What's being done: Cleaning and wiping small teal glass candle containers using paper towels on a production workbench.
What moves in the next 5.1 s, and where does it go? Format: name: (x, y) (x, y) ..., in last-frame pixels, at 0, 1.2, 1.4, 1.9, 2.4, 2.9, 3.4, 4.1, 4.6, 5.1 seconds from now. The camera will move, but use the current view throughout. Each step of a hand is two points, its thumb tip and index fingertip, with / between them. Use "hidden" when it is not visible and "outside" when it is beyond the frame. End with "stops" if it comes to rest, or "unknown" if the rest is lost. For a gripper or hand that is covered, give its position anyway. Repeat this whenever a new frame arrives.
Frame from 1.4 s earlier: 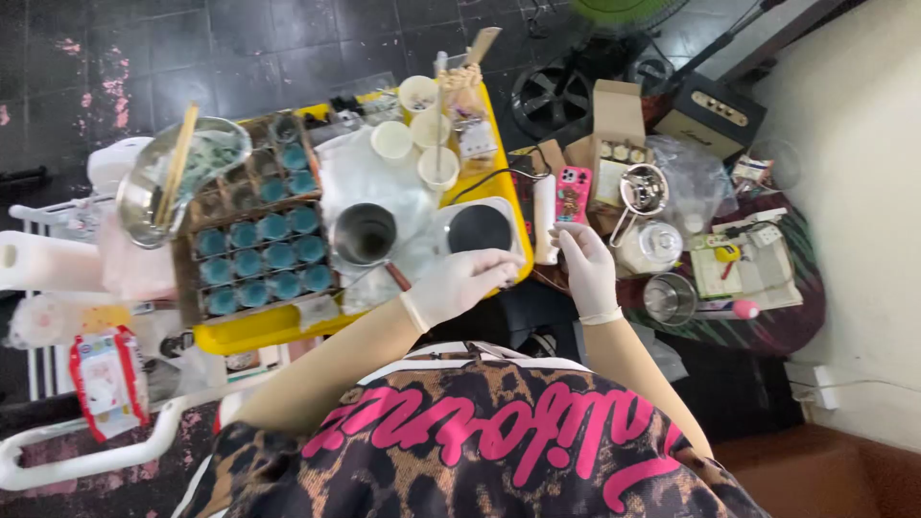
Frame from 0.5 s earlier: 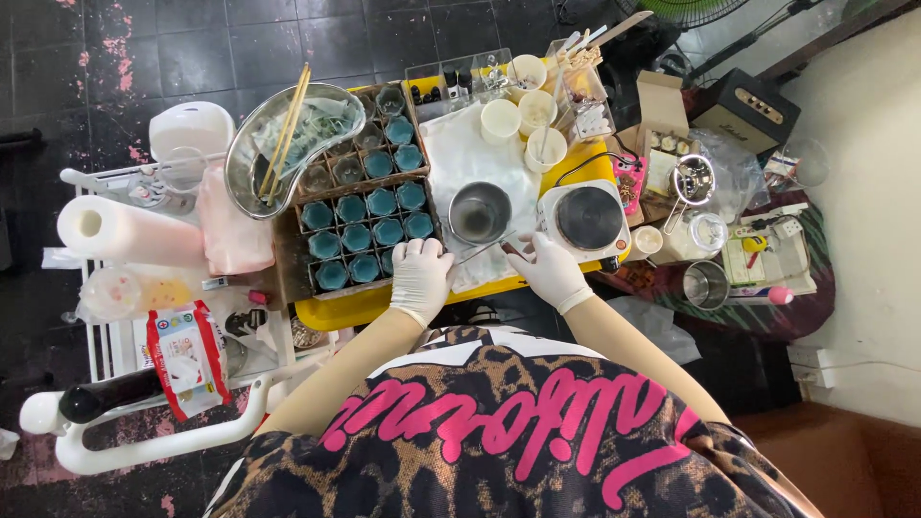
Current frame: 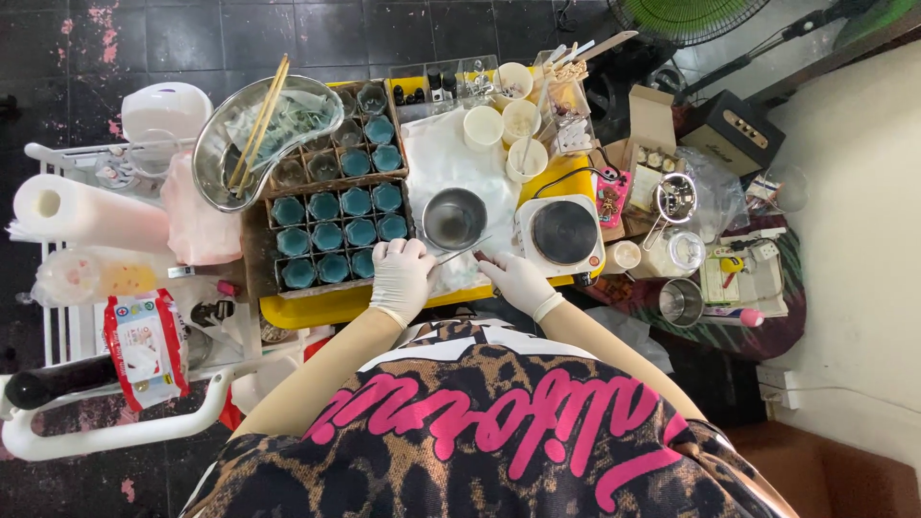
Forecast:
small steel saucepan with wooden handle: (455, 220) (437, 204) (430, 213) stops
thin metal stirring rod: (460, 252) (417, 211) (421, 211) (414, 199) (415, 212) stops
left hand: (438, 269)/(433, 269) (422, 214)/(413, 220) (419, 206)/(411, 210) (419, 209)/(405, 215) (374, 128)/(354, 120) (366, 107)/(341, 97) (381, 108)/(345, 101) (486, 191)/(459, 164) (489, 242)/(467, 206) (379, 272)/(369, 271)
right hand: (482, 267)/(486, 270) (450, 260)/(452, 256) (456, 264)/(457, 261) (456, 260)/(457, 257) (460, 269)/(455, 267) (464, 270)/(456, 269) (469, 272)/(459, 271) (503, 267)/(488, 271) (526, 248)/(517, 269) (465, 232)/(467, 262)

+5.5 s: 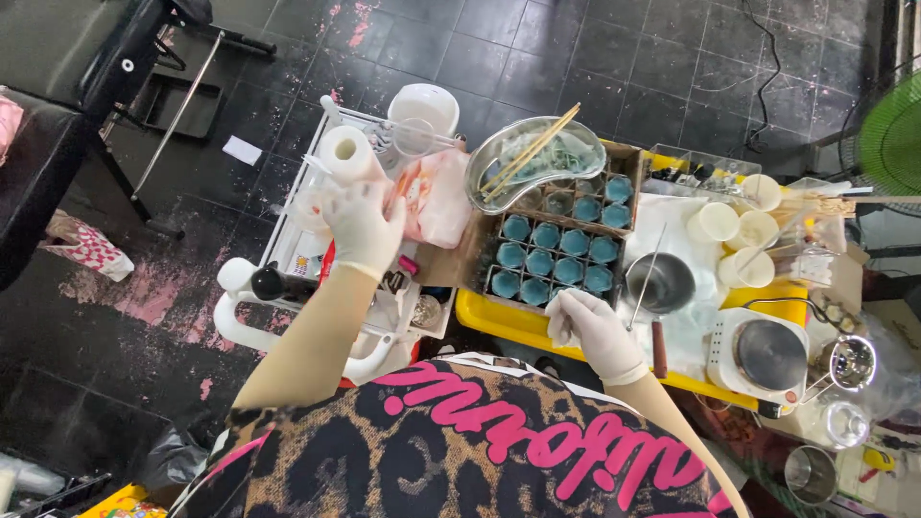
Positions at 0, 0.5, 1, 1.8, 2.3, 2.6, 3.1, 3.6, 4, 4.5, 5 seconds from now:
white paper towel roll: (354, 163) (365, 157) (352, 160) (560, 259) (545, 264) (505, 217) (453, 258) (427, 278) (450, 291) (441, 287) (447, 283)
white paper towel sheet: hidden hidden hidden hidden hidden hidden (544, 262) (536, 297) (520, 320) (519, 334) (523, 333)
left hand: (402, 200)/(388, 189) (381, 166)/(363, 160) (367, 168)/(339, 167) (466, 208)/(473, 177) (537, 319)/(527, 198) (519, 288)/(460, 190) (429, 276)/(467, 233) (439, 294)/(447, 254) (402, 295)/(470, 265) (404, 277)/(439, 223) (435, 303)/(448, 231)
right hand: (565, 296)/(553, 316) (564, 304)/(549, 318) (539, 289)/(529, 293) (566, 284)/(542, 194) (609, 223)/(552, 198) (516, 278)/(591, 205) (601, 243)/(590, 227) (617, 280)/(618, 263) (511, 261)/(509, 205) (494, 252)/(493, 236) (487, 256)/(520, 256)

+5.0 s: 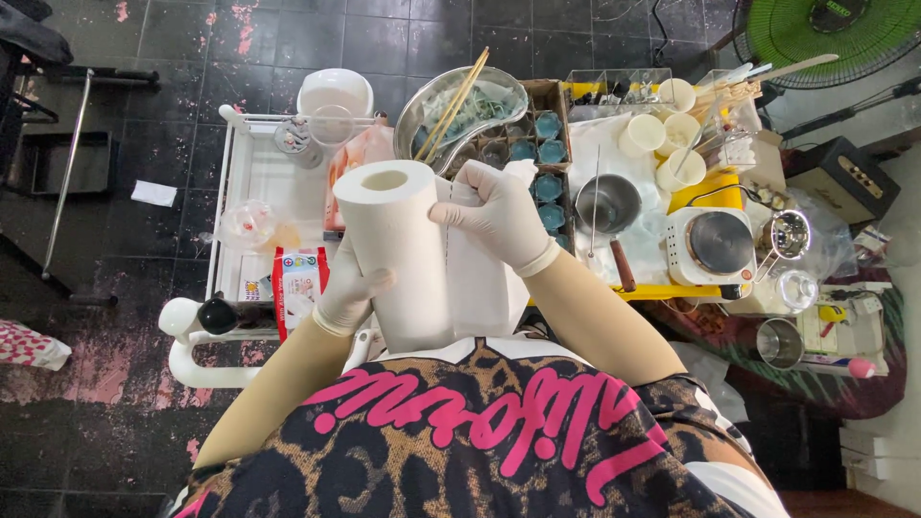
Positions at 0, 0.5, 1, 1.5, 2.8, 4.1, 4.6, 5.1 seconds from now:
white paper towel roll: (397, 252) (389, 245) (398, 252) (266, 211) (258, 135) (266, 142) stops
white paper towel sheet: (485, 281) (486, 288) (493, 290) (505, 266) (638, 293) (583, 275) (591, 195) (627, 197)
left hand: (390, 275)/(385, 201) (383, 273)/(373, 203) (388, 289)/(384, 218) (232, 240)/(260, 184) (292, 142)/(205, 120) (350, 164)/(284, 146) (552, 247)/(507, 169) (551, 155)/(569, 147)
right hand: (430, 214)/(463, 206) (431, 241)/(460, 214) (493, 229)/(493, 251) (600, 221)/(586, 241) (710, 183)/(690, 217) (638, 165)/(637, 194) (669, 116)/(661, 131) (734, 116)/(688, 111)

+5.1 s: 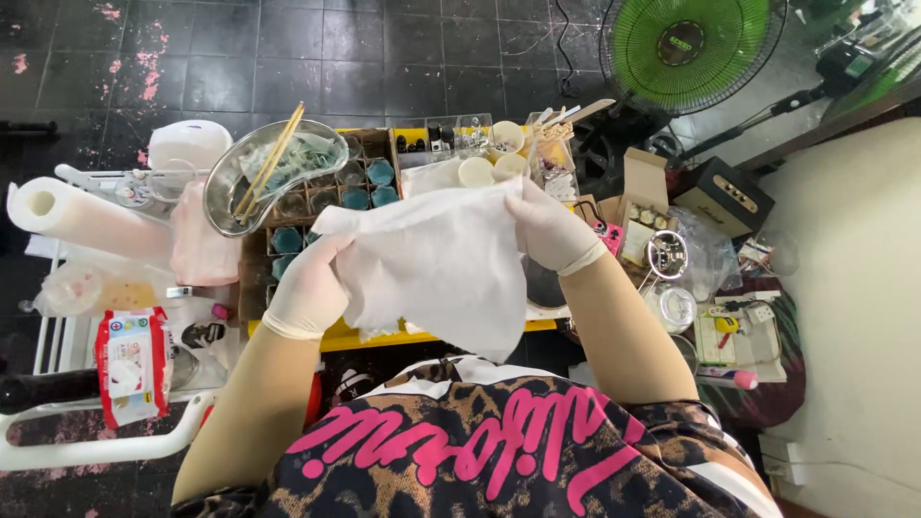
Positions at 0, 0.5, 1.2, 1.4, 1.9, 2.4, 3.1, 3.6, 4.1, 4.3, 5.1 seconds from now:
white paper towel sheet: (432, 266) (415, 286) (425, 325) (420, 310) (427, 323) (431, 279) (393, 267) (433, 235) (429, 257) (431, 254) (421, 267)
left hand: (349, 231)/(374, 219) (335, 246)/(347, 249) (339, 303)/(345, 273) (334, 292)/(346, 271) (294, 298)/(313, 302) (306, 271)/(334, 264) (390, 236)/(388, 217) (354, 207)/(344, 226) (413, 260)/(378, 226) (390, 241)/(368, 216) (369, 204)/(328, 206)
right hand: (510, 184)/(484, 176) (499, 242)/(483, 230) (515, 291)/(501, 272) (513, 293)/(500, 273) (545, 278)/(537, 252) (529, 262)/(498, 257) (477, 248)/(471, 219) (449, 244)/(443, 232) (444, 243)/(442, 235) (446, 243)/(444, 234) (442, 259)/(439, 249)

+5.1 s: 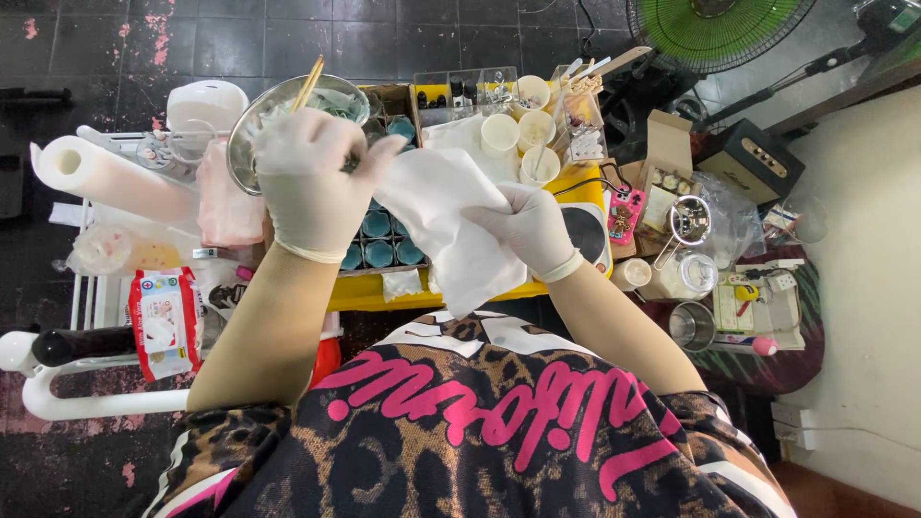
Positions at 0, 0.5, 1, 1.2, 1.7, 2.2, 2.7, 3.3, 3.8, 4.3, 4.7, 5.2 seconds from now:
white paper towel sheet: (449, 223) (464, 232) (443, 253) (445, 259) (445, 252) (440, 252) (446, 249) (480, 265) (523, 229) (549, 191) (510, 210) (533, 190)
white cylindrical spray bottle: hidden hidden hidden hidden hidden hidden hidden hidden (610, 219) (610, 219) (608, 201) (644, 200)
left hand: (399, 153)/(358, 155) (426, 235)/(390, 178) (415, 227)/(418, 200) (412, 244)/(418, 204) (405, 241)/(414, 193) (386, 218)/(402, 197) (425, 251)/(439, 240) (454, 254)/(474, 259) (507, 209)/(532, 202) (538, 189)/(534, 175) (508, 228)/(496, 212) (517, 196)/(517, 181)
right hand: (471, 214)/(467, 206) (480, 199)/(476, 197) (465, 220)/(459, 213) (470, 226)/(456, 213) (485, 228)/(475, 231) (484, 220)/(470, 214) (494, 216)/(477, 206) (506, 270)/(511, 211) (667, 265)/(655, 247) (570, 263)/(574, 267) (564, 259)/(572, 261) (607, 242)/(623, 243)

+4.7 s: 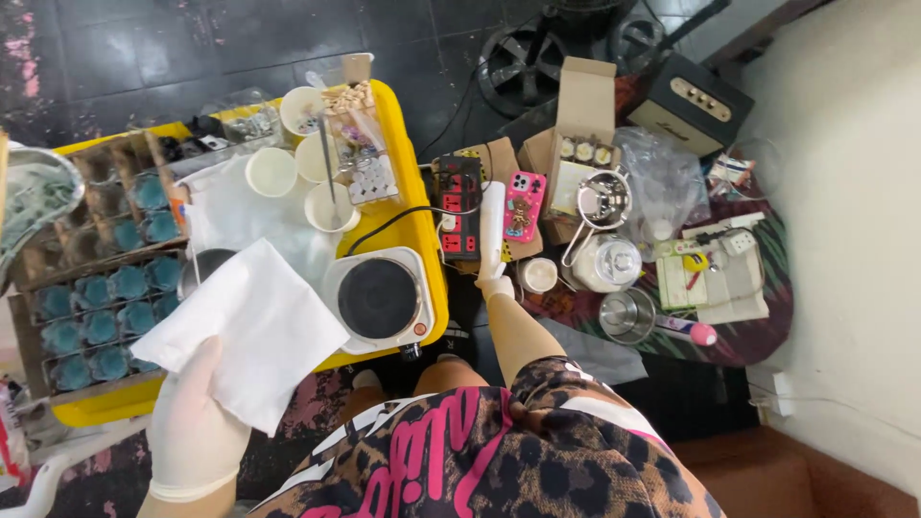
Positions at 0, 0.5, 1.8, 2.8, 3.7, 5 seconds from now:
white paper towel sheet: (247, 331) (259, 310) (224, 345) (233, 336) (222, 337) (218, 335)
white cylindrical spray bottle: (492, 227) (487, 251) outside outside outside outside
left hand: (233, 364)/(229, 338) (220, 331)/(241, 298) (194, 345)/(221, 315) (205, 344)/(231, 311) (177, 336)/(208, 311) (179, 333)/(212, 308)
right hand: (479, 283)/(493, 281) (497, 277)/(519, 273) (255, 445)/(209, 398) (266, 422)/(242, 371) (263, 417)/(233, 368) (239, 402)/(215, 350)

